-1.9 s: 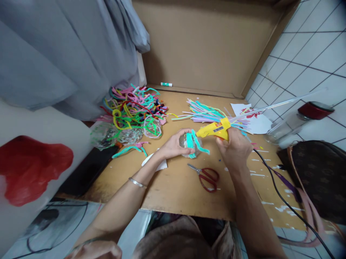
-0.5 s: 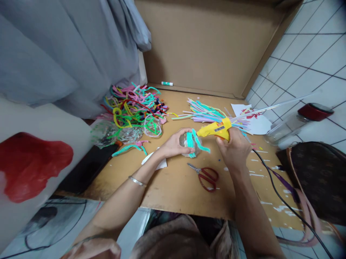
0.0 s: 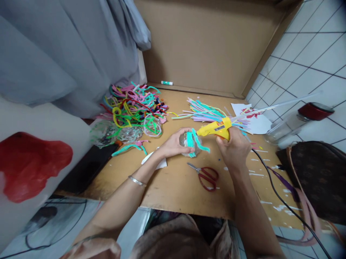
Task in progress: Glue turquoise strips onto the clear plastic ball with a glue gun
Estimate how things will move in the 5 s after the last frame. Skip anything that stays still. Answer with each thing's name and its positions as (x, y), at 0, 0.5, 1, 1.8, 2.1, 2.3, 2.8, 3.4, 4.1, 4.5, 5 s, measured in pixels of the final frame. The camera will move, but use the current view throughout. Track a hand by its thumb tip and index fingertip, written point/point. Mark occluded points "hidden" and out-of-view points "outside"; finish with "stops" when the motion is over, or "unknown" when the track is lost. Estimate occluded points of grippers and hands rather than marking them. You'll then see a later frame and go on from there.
yellow glue gun: (218, 129) (219, 128) (222, 129) (220, 138) stops
turquoise pipe cleaner strip: (200, 146) (200, 147) (198, 142) (203, 127) (205, 130) (204, 127) (213, 140) (215, 153) stops
right hand: (221, 136)/(223, 133) (219, 137)/(223, 133) (217, 132)/(221, 137) (211, 135)/(208, 135) (197, 132)/(195, 129) (197, 131)/(195, 130) (197, 134)/(197, 134) (198, 138)/(197, 138) stops

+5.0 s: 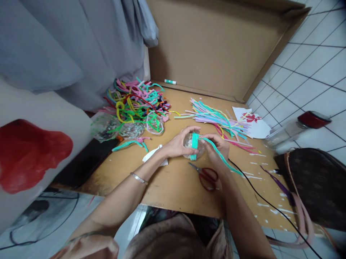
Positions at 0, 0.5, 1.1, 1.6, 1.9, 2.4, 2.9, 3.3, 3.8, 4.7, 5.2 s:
yellow glue gun: (223, 140) (223, 140) (223, 140) (223, 140) (223, 140) (223, 140) (223, 140) (223, 140) (223, 140) (223, 140) (214, 140)
turquoise pipe cleaner strip: (220, 154) (217, 155) (214, 158) (213, 158) (212, 159) (195, 164) (201, 151) (212, 141) (209, 148) (197, 136) (190, 137)
left hand: (199, 154)/(200, 129) (198, 152)/(199, 133) (197, 151)/(200, 139) (199, 159)/(199, 139) (197, 163)/(199, 138) (197, 157)/(200, 138) (197, 157)/(200, 139) (197, 156)/(199, 138) (198, 156)/(200, 138) (196, 149)/(193, 132) (196, 151)/(194, 133)
right hand: (202, 139)/(201, 140) (202, 140)/(201, 140) (202, 141)/(200, 141) (202, 141)/(200, 141) (201, 141)/(200, 140) (200, 141)/(197, 140) (199, 142)/(197, 143) (201, 145)/(201, 146) (205, 149)/(204, 153) (219, 132)/(220, 123) (211, 142)/(221, 142)

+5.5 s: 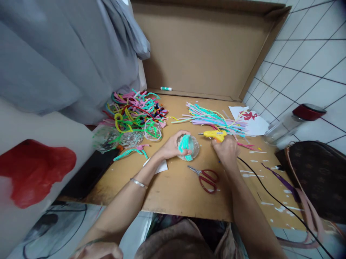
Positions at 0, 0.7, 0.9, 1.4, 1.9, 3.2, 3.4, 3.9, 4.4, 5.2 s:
yellow glue gun: (217, 135) (214, 132) (214, 134) (210, 141) (212, 140) (214, 136) (219, 131) (215, 131) stops
turquoise pipe cleaner strip: (185, 140) (188, 138) (187, 137) (191, 132) (192, 129) (195, 143) (193, 138) (186, 136) stops
right hand: (215, 140)/(224, 138) (212, 138)/(220, 134) (211, 139)/(217, 139) (209, 142)/(217, 142) (194, 152)/(194, 148) (213, 142)/(221, 138) (217, 139)/(223, 136) (213, 138)/(219, 136) (214, 140)/(218, 139) (215, 140)/(217, 139)

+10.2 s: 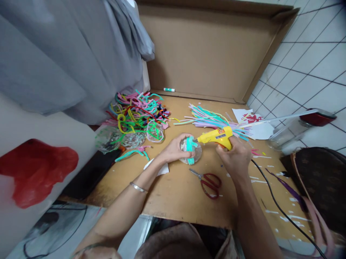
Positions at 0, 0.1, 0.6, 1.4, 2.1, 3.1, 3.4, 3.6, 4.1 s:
yellow glue gun: (219, 137) (220, 137) (219, 136) (219, 137) (227, 135) (221, 144) stops
turquoise pipe cleaner strip: (192, 144) (194, 146) (193, 145) (194, 145) (190, 137) (193, 124) (195, 127) (195, 127) (195, 134)
right hand: (221, 145)/(223, 144) (221, 145)/(223, 144) (221, 145)/(223, 144) (221, 145)/(223, 144) (223, 139)/(223, 142) (192, 155)/(195, 148) (194, 155)/(194, 147) (195, 154)/(194, 151) (196, 152)/(196, 151)

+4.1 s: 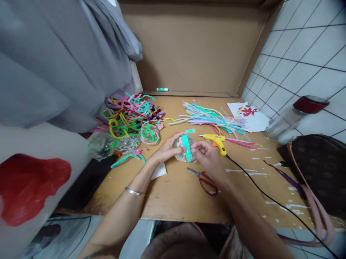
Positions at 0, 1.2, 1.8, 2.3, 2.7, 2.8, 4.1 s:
turquoise pipe cleaner strip: (190, 132) (196, 144) (193, 147) (197, 157) (217, 152) (217, 151) (211, 157)
left hand: (185, 150)/(187, 134) (186, 146)/(189, 137) (190, 150)/(188, 136) (191, 153)/(191, 139) (191, 153)/(193, 142) (191, 153)/(192, 141) (189, 153)/(190, 140)
right hand: (191, 151)/(192, 150) (189, 155)/(193, 154) (190, 155)/(193, 156) (193, 149)/(195, 146) (199, 146)/(194, 145) (200, 146)/(195, 145) (193, 151)/(190, 153)

